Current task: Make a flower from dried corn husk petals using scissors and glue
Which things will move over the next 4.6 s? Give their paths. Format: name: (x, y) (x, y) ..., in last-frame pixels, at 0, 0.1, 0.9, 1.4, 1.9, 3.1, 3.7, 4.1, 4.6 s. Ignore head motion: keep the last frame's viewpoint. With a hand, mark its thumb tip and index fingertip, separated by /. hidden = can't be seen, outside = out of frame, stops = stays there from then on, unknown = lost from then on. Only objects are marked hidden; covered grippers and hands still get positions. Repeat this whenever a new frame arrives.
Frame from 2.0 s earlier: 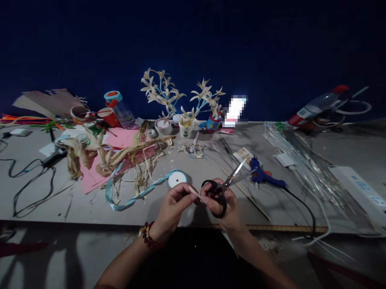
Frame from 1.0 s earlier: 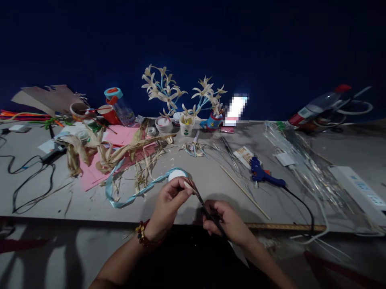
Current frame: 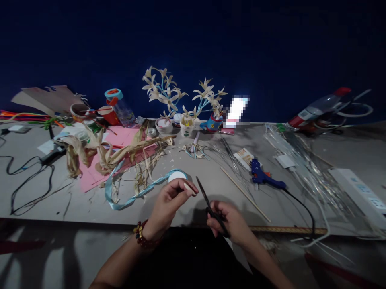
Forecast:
black-handled scissors: (210, 208) (213, 207) (222, 197) (221, 201) stops
small corn husk petal: (190, 189) (190, 189) (192, 192) (197, 200) (198, 200) (201, 196) (207, 200) (206, 204) (210, 199)
left hand: (193, 190)/(189, 196) (192, 190)/(189, 196) (198, 195)/(194, 197) (195, 201)/(197, 193) (194, 200)/(195, 204) (188, 196)/(191, 201) (199, 202)/(202, 202) (200, 204)/(205, 208) (194, 202)/(198, 210)
right hand: (201, 220)/(214, 221) (205, 217)/(217, 218) (221, 204)/(222, 203) (202, 200)/(203, 210) (202, 201)/(201, 204) (215, 203)/(213, 206) (217, 202)/(215, 206) (211, 203)/(207, 204) (223, 194)/(220, 195)

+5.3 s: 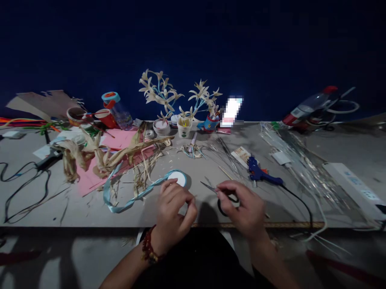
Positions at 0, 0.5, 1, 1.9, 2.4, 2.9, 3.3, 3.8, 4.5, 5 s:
small corn husk petal: (206, 195) (205, 196) (205, 197) (199, 192) (202, 199) (203, 196) (198, 200) (199, 200) (201, 201) (201, 210)
left hand: (190, 199)/(193, 208) (190, 200)/(193, 208) (190, 200)/(194, 208) (181, 195)/(187, 198) (196, 199)/(201, 204) (192, 196)/(195, 205) (193, 199)/(196, 208) (193, 200)/(196, 208) (188, 201)/(196, 197) (199, 208)/(196, 209)
right hand: (218, 192)/(216, 190) (219, 188)/(217, 192) (218, 189)/(216, 192) (216, 195)/(212, 199) (207, 198)/(203, 200) (215, 197)/(210, 194) (204, 196)/(202, 202) (203, 198)/(202, 201) (202, 204)/(204, 208) (201, 211)/(203, 215)

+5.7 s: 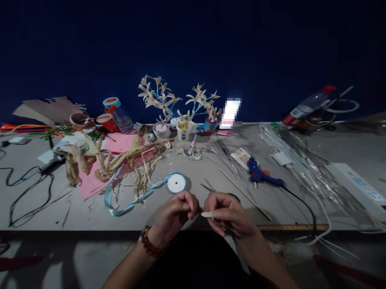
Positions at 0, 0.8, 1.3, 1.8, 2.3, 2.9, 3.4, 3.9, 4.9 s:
small corn husk petal: (207, 214) (202, 214) (202, 213) (200, 211) (200, 209) (198, 204) (201, 199) (199, 195) (199, 156)
left hand: (190, 206)/(191, 211) (195, 212)/(203, 213) (189, 210)/(196, 204) (193, 206)/(200, 209) (194, 203)/(198, 211) (193, 200)/(193, 208) (189, 197)/(193, 203) (183, 199)/(187, 191) (170, 210)/(176, 207)
right hand: (211, 213)/(213, 215) (201, 208)/(204, 215) (202, 209)/(205, 216) (204, 211)/(201, 206) (205, 205)/(202, 212) (200, 201)/(198, 204) (212, 199)/(209, 199) (200, 192)/(202, 197) (202, 158)/(200, 158)

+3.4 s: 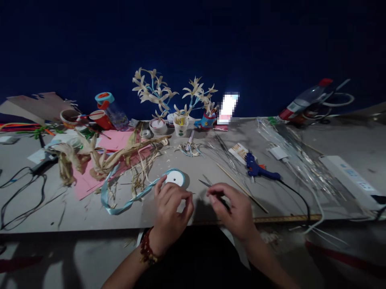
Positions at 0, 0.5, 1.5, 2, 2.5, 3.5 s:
small corn husk petal: (200, 195) (198, 191) (197, 152) stops
left hand: (188, 194)/(192, 200) (182, 196)/(186, 188) (169, 207)/(175, 204) (169, 204)/(174, 203) (163, 201)/(168, 200) (138, 166)/(144, 162)
right hand: (211, 195)/(208, 195) (199, 188)/(201, 194) (200, 154)/(198, 154) (207, 166)/(205, 169) (195, 191)/(192, 193) (205, 202)/(201, 202)

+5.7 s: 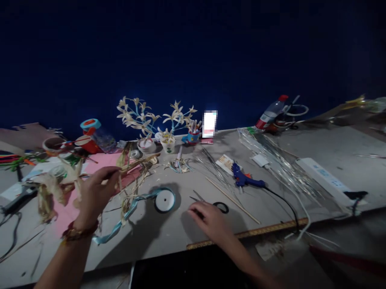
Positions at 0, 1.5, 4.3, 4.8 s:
bunch of long dried corn husks: hidden (106, 181) hidden (99, 194)
wide dried corn husk leaf: hidden hidden (180, 224) (184, 210)
right hand: (191, 211)/(189, 214) (211, 211)/(207, 204) (178, 205)/(187, 218) (186, 210)/(187, 208)

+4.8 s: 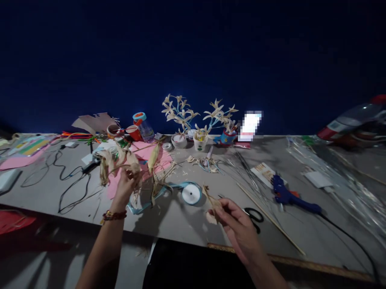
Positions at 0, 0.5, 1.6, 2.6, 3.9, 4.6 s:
bunch of long dried corn husks: (139, 174) (152, 175) stops
wide dried corn husk leaf: (212, 207) (203, 205) (210, 215) (209, 207) (212, 211) (211, 216)
left hand: (144, 170)/(136, 167) (194, 207)/(194, 206) (195, 190)/(196, 194) (204, 207)/(207, 214) (208, 213)/(202, 220) (206, 215)/(205, 221)
right hand: (215, 207)/(214, 206) (203, 211)/(210, 215) (205, 205)/(207, 210) unknown

